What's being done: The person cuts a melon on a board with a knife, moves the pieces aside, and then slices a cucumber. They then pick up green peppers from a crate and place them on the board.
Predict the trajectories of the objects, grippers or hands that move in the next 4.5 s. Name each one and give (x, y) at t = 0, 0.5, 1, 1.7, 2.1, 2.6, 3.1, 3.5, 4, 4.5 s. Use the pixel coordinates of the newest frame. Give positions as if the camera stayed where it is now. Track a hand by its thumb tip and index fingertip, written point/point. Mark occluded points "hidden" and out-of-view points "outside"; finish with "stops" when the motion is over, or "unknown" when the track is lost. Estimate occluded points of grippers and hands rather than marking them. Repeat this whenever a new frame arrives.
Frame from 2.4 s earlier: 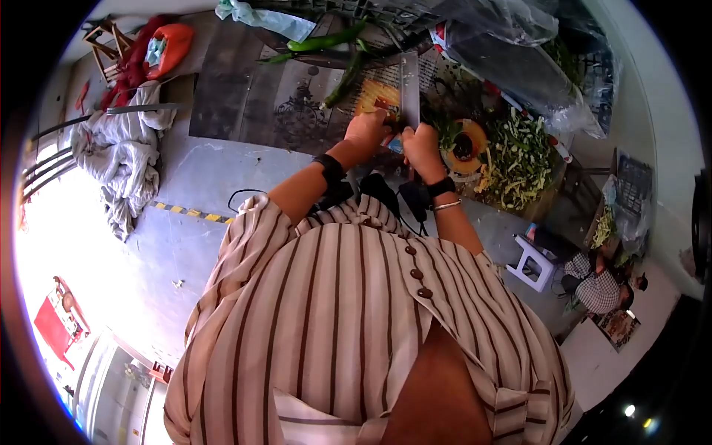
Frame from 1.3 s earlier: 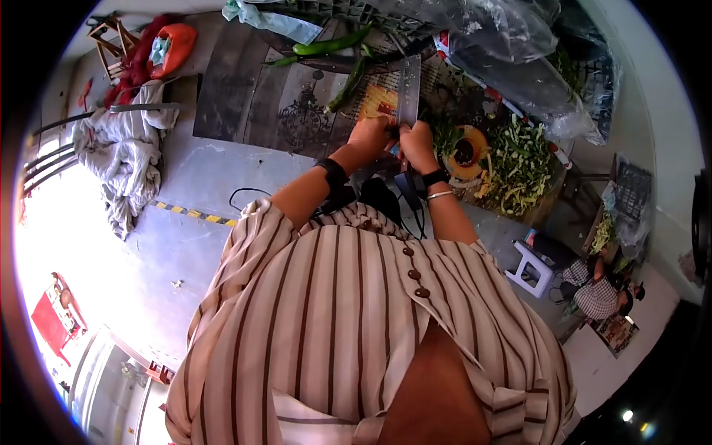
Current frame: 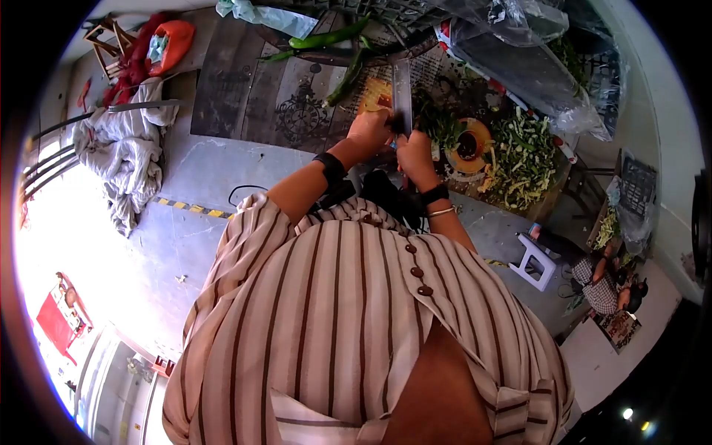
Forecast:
steel cleaver: (403, 98) (405, 98) (405, 98) (418, 93) (395, 108) (418, 103) (414, 105) (412, 104) stops
long dark green cucumber piece: (345, 81) (345, 81) (345, 81) (345, 81) (356, 68) (365, 94) (363, 98) (359, 92) (354, 114) (382, 122)
left hand: (390, 126)/(386, 122) (392, 125)/(387, 123) (390, 125)/(390, 122) (393, 126)/(393, 121) (352, 83)/(347, 62) (349, 105)/(356, 87) (354, 111)/(357, 95) (353, 107)/(356, 85) (351, 113)/(373, 102) (371, 130)/(375, 117)
right hand: (399, 134)/(399, 148) (401, 135)/(399, 146) (401, 133)/(398, 146) (410, 126)/(411, 142) (395, 141)/(396, 157) (414, 139)/(415, 152) (411, 140)/(410, 150) (408, 139)/(409, 147) stops

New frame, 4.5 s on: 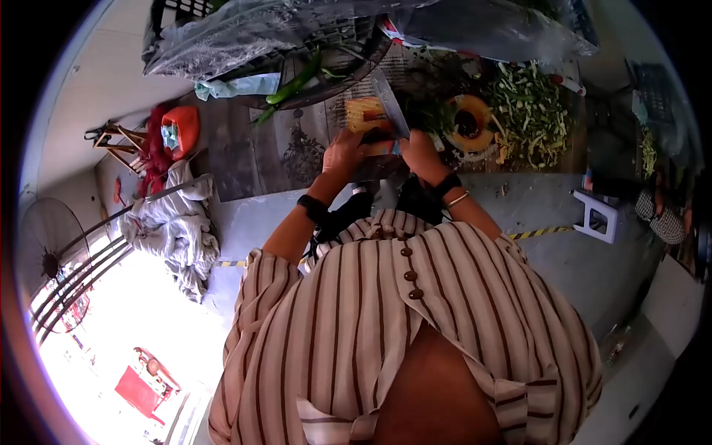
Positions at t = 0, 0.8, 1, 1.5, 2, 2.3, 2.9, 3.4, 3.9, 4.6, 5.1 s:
steel cleaver: (389, 105) (369, 105) (365, 104) (369, 92) (466, 100) (502, 131) (504, 132) (449, 118) (412, 122) (370, 133) (379, 133)
long dark green cucumber piece: (376, 136) (376, 134) (376, 134) (354, 130) (329, 141) (329, 141) (340, 126) (352, 132) (340, 131) (361, 139) (362, 140)
left hand: (365, 148)/(364, 135) (365, 147)/(364, 134) (365, 147)/(363, 139) (352, 143)/(351, 132) (384, 140)/(392, 123) (388, 125)/(388, 112) (353, 130)/(340, 106) (350, 144)/(356, 129) (338, 141)/(334, 126) (355, 139)/(341, 132) (355, 139)/(341, 129)
right hand: (400, 141)/(405, 147) (386, 138)/(394, 142) (384, 136)/(392, 141) (380, 128)/(387, 136) (456, 135)/(454, 149) (485, 160)/(481, 173) (488, 157)/(486, 169) (443, 154)/(444, 169) (419, 157)/(424, 169) (390, 167)/(395, 170) (391, 168)/(396, 172)

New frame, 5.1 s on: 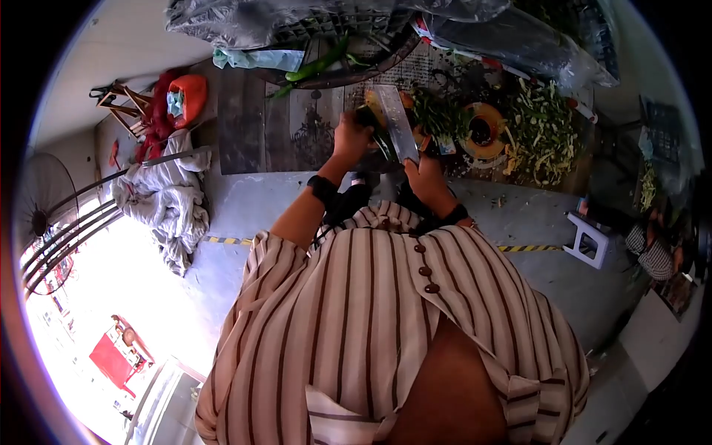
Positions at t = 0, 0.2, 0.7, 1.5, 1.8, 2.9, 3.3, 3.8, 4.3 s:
steel cleaver: (397, 126) (399, 127) (394, 131) (390, 125) (403, 122) (422, 114) (418, 110) (415, 108) (413, 116)
long dark green cucumber piece: (375, 131) (376, 131) (376, 130) (374, 125) (378, 127) (389, 122) stops
left hand: (371, 129)/(357, 117) (369, 129)/(354, 110) (366, 128)/(353, 108) (362, 125)/(352, 103) (366, 130)/(376, 113) (375, 125)/(384, 108) stops
right hand: (405, 162)/(408, 167) (406, 164)/(410, 167) (405, 165)/(409, 167) (400, 161)/(403, 163) (408, 159)/(410, 164) (419, 149)/(420, 162) (416, 146)/(418, 157) (416, 144)/(417, 154) (415, 150)/(417, 160)

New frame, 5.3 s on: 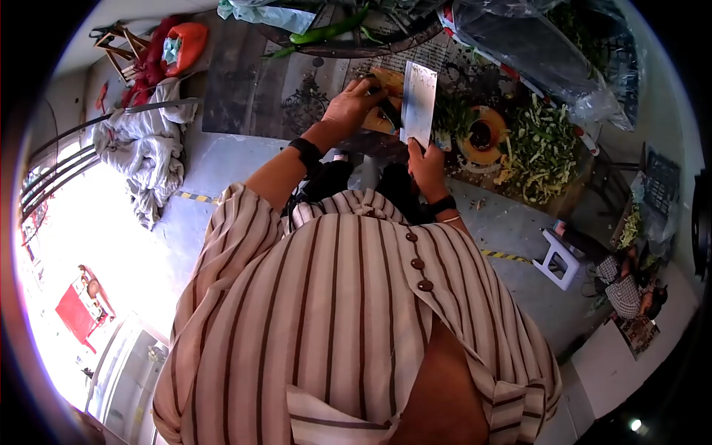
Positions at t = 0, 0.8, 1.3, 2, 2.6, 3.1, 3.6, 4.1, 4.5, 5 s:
steel cleaver: (418, 106) (429, 103) (438, 110) (429, 111) (427, 111) (422, 108) (418, 114) (415, 109) stops
left hand: (369, 107)/(388, 92) (378, 107)/(395, 90) (366, 110)/(374, 100) (369, 108)/(376, 97) (369, 107)/(375, 96) (367, 105)/(373, 94) (367, 104)/(372, 92) (368, 102)/(370, 90) (369, 101)/(372, 90) (349, 110)/(354, 94)
right hand: (410, 142)/(407, 149) (419, 136)/(418, 146) (423, 135)/(425, 147) (421, 137)/(422, 148) (421, 137)/(425, 149) (417, 133)/(422, 144) (413, 138)/(422, 155) (405, 133)/(415, 149) (406, 138)/(417, 154) (407, 137)/(418, 155)

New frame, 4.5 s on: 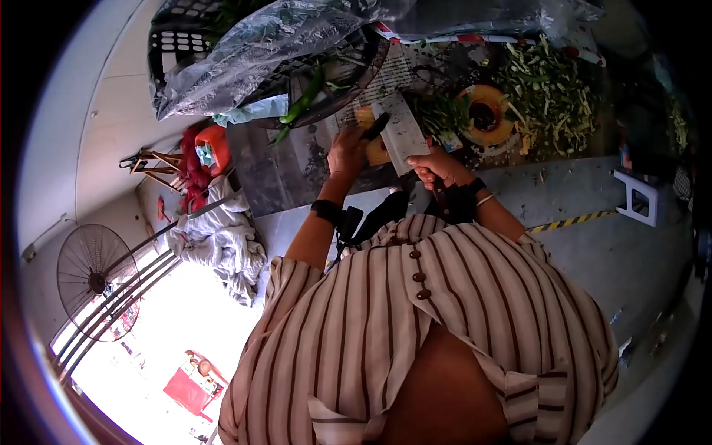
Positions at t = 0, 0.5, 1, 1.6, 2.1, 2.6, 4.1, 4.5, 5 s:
steel cleaver: (402, 133) (401, 134) (389, 144) (385, 143) (371, 144) (367, 129) (390, 122) (406, 117) (420, 112)
long dark green cucumber piece: (375, 128) (370, 134) (369, 132) (366, 132) (363, 131) (350, 119) (331, 128) (332, 137) (353, 136)
left hand: (365, 142)/(362, 131) (352, 157)/(349, 142) (350, 152)/(349, 143) (346, 157)/(346, 149) (347, 157)/(345, 150) (346, 144)/(319, 123) (304, 131)/(304, 129) (319, 142)/(306, 127) (346, 144)/(340, 136)
right hand: (408, 159)/(424, 168) (409, 157)/(426, 168) (399, 167)/(417, 177) (397, 165)/(417, 175) (386, 169)/(388, 163) (391, 147)/(397, 146) (412, 151)/(423, 156) (424, 148)/(435, 160) (433, 148)/(442, 161)

